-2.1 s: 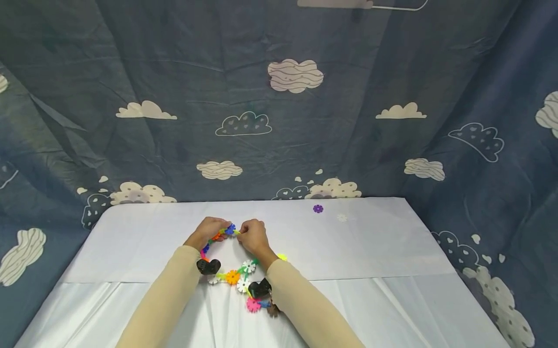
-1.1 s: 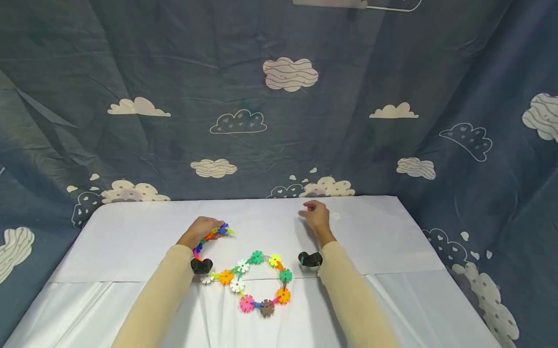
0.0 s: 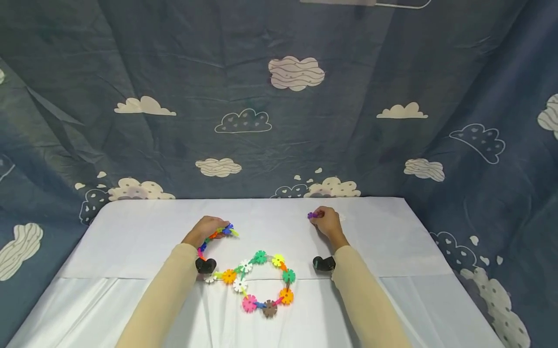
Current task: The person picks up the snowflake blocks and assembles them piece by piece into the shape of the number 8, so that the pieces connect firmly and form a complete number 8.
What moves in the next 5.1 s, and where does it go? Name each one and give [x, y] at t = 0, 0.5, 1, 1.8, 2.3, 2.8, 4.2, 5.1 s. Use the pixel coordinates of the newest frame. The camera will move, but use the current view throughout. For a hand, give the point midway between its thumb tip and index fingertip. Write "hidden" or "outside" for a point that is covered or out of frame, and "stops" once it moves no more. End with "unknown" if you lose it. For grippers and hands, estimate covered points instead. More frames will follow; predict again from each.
purple snowflake block: [312, 216] [273, 227] [245, 233] [243, 232] stops
white snowflake block: [343, 217] [343, 217] [343, 217] [343, 217] [343, 217] [343, 217] [347, 217] [327, 226]
left hand: [236, 224] [237, 221] [239, 224] [239, 223] [239, 224] [238, 225] [242, 223] [250, 230]
right hand: [319, 217] [281, 225] [254, 230] [251, 229] [250, 229] [298, 212] [352, 217] [334, 220]

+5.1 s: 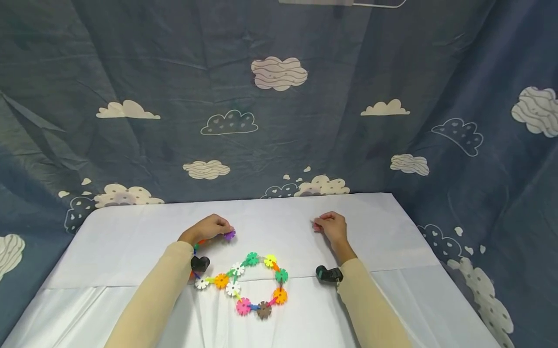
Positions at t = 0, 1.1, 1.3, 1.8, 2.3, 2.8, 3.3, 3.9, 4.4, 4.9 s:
white snowflake block: [316, 223] [237, 236] [237, 236] [234, 234] [235, 230] [235, 229] [235, 229] [234, 228] [232, 230] [232, 236]
right hand: [324, 217] [246, 237] [246, 237] [244, 236] [244, 232] [244, 231] [244, 231] [243, 230] [241, 231] [248, 261]

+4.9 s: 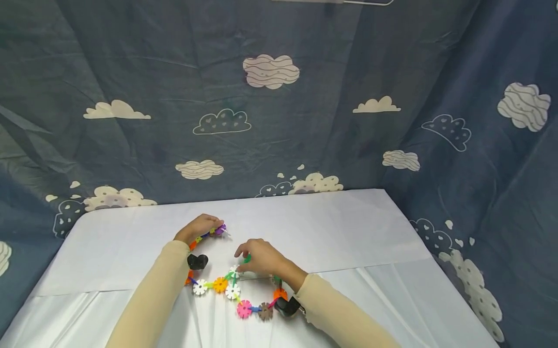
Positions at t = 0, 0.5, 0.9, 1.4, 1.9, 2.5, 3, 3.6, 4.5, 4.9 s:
multicolored snowflake block assembly: [221, 284] [221, 284] [220, 286] [222, 282] [236, 268] [249, 254] [250, 247] [245, 249] stops
purple snowflake block: [221, 230] [222, 230] [221, 230] [221, 231] [218, 233] [217, 236] [216, 238] [218, 241] stops
left hand: [231, 223] [232, 224] [232, 223] [232, 225] [228, 229] [226, 232] stops
right hand: [244, 261] [242, 280] [241, 279] [240, 268] [247, 250] [246, 237] [246, 229] [245, 234] stops

